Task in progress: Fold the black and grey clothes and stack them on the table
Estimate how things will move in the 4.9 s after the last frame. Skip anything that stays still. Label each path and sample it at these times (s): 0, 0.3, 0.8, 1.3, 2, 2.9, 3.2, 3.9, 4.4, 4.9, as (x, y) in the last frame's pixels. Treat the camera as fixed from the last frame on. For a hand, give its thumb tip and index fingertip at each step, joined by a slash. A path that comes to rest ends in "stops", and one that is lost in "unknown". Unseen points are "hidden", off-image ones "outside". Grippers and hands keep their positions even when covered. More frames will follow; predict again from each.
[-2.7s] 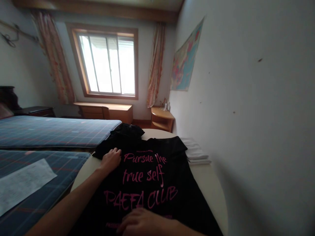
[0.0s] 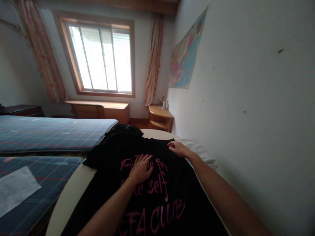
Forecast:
left hand: (152, 167)/(152, 156) (152, 167)/(152, 156) (152, 167)/(152, 157) (152, 168)/(152, 158) (153, 170)/(157, 161) (153, 169)/(160, 161) (155, 171)/(159, 160) (158, 169)/(162, 161) (171, 183)/(172, 170) (168, 178)/(169, 165)
right hand: (169, 149)/(167, 146) (175, 169)/(170, 162) (177, 166)/(172, 163) (161, 163)/(162, 155) (160, 146)/(164, 142) (161, 145)/(163, 141) (174, 150)/(173, 148) (195, 176)/(197, 180) (194, 178)/(192, 175) (185, 171)/(181, 165)

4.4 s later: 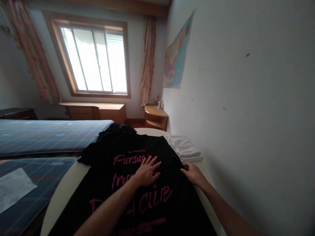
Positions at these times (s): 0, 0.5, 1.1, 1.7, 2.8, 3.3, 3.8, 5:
black T-shirt with pink lettering: (138, 185) (137, 184) (132, 186) (131, 188) (132, 187) (137, 182) (145, 179) (142, 180)
left hand: (160, 174)/(161, 163) (157, 170)/(159, 158) (149, 159)/(150, 154) (139, 161)/(142, 151) (154, 152)/(158, 153) (159, 145)/(159, 145) (168, 151)/(168, 145) (116, 162)/(115, 154)
right hand: (181, 169)/(180, 167) (172, 162)/(170, 157) (157, 185)/(156, 175) (147, 228)/(143, 195) (159, 188)/(160, 185) (165, 186)/(164, 167) (177, 181)/(174, 166) (157, 218)/(163, 220)

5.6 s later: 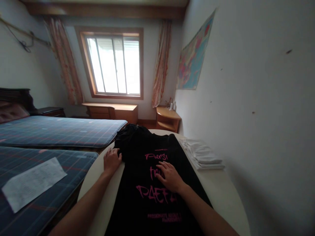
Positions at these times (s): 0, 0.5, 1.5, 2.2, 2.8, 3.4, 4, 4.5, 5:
black T-shirt with pink lettering: (157, 180) (157, 180) (155, 180) (154, 178) (153, 177) (154, 179) (153, 177) (156, 176) (167, 177)
left hand: (120, 154)/(120, 150) (116, 130)/(116, 129) (128, 154)/(127, 152) (131, 156)/(129, 151) (131, 154)/(132, 152) (131, 155)/(132, 152) (131, 157)/(130, 152) (136, 158)/(136, 157) (156, 167)/(160, 162)
right hand: (156, 173)/(156, 166) (155, 181)/(153, 168) (151, 152)/(153, 148) (150, 149)/(150, 143) (143, 128)/(143, 127) (152, 146)/(155, 143) (144, 142)/(146, 142) (139, 143)/(142, 137) (158, 140)/(159, 135)

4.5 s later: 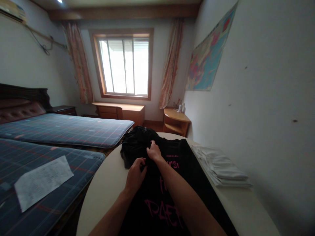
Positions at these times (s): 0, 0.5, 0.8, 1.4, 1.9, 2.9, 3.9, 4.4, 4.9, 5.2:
black T-shirt with pink lettering: (166, 190) (180, 192) (181, 194) (182, 196) (181, 195) (182, 184) (179, 190) (175, 179) (176, 185) (177, 190)
left hand: (145, 167)/(145, 166) (168, 181)/(173, 175) (175, 202)/(178, 186) (180, 206)/(181, 191) (178, 200)/(182, 192) (171, 193)/(170, 175) (165, 184)/(165, 173) (165, 186)/(164, 178) (163, 195)/(161, 179) (151, 190)/(152, 179)
right hand: (148, 149)/(151, 142) (168, 147)/(170, 141) (171, 159)/(173, 148) (173, 167)/(171, 156) (173, 161)/(172, 157) (157, 147)/(158, 142) (169, 165)/(170, 159) (169, 152)/(170, 148) (170, 179)/(169, 169) (164, 234)/(160, 205)

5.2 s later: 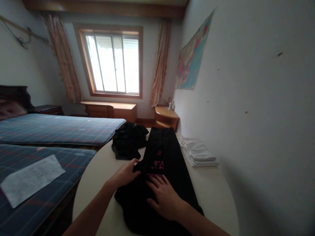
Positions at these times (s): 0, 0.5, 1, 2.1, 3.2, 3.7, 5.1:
left hand: (138, 172)/(140, 164) (152, 193)/(155, 179) (158, 206)/(166, 192) (169, 215)/(180, 210) outside/(168, 220) (161, 229)/(168, 228) (150, 230)/(166, 225)
right hand: (147, 200)/(146, 182) outside/(142, 226) (186, 222)/(179, 195) outside (171, 187)/(167, 186) (160, 163)/(159, 158) outside/(176, 227)

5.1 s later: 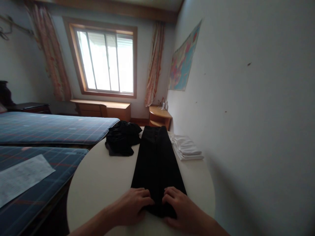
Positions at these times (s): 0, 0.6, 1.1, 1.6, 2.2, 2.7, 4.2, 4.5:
black T-shirt with pink lettering: (157, 164) (157, 165) (157, 164) (154, 176) (154, 174) (154, 168) (154, 165) (154, 164)
left hand: (142, 212)/(156, 208) (141, 218)/(160, 208) (141, 213)/(157, 207) (139, 233)/(145, 235) (148, 167)/(150, 158) (151, 170)/(153, 160) stops
right hand: (168, 223)/(164, 208) (178, 210)/(173, 206) (170, 218)/(164, 210) outside (151, 153)/(151, 149) (150, 146)/(151, 142) (163, 133)/(163, 133) (156, 137)/(158, 135)

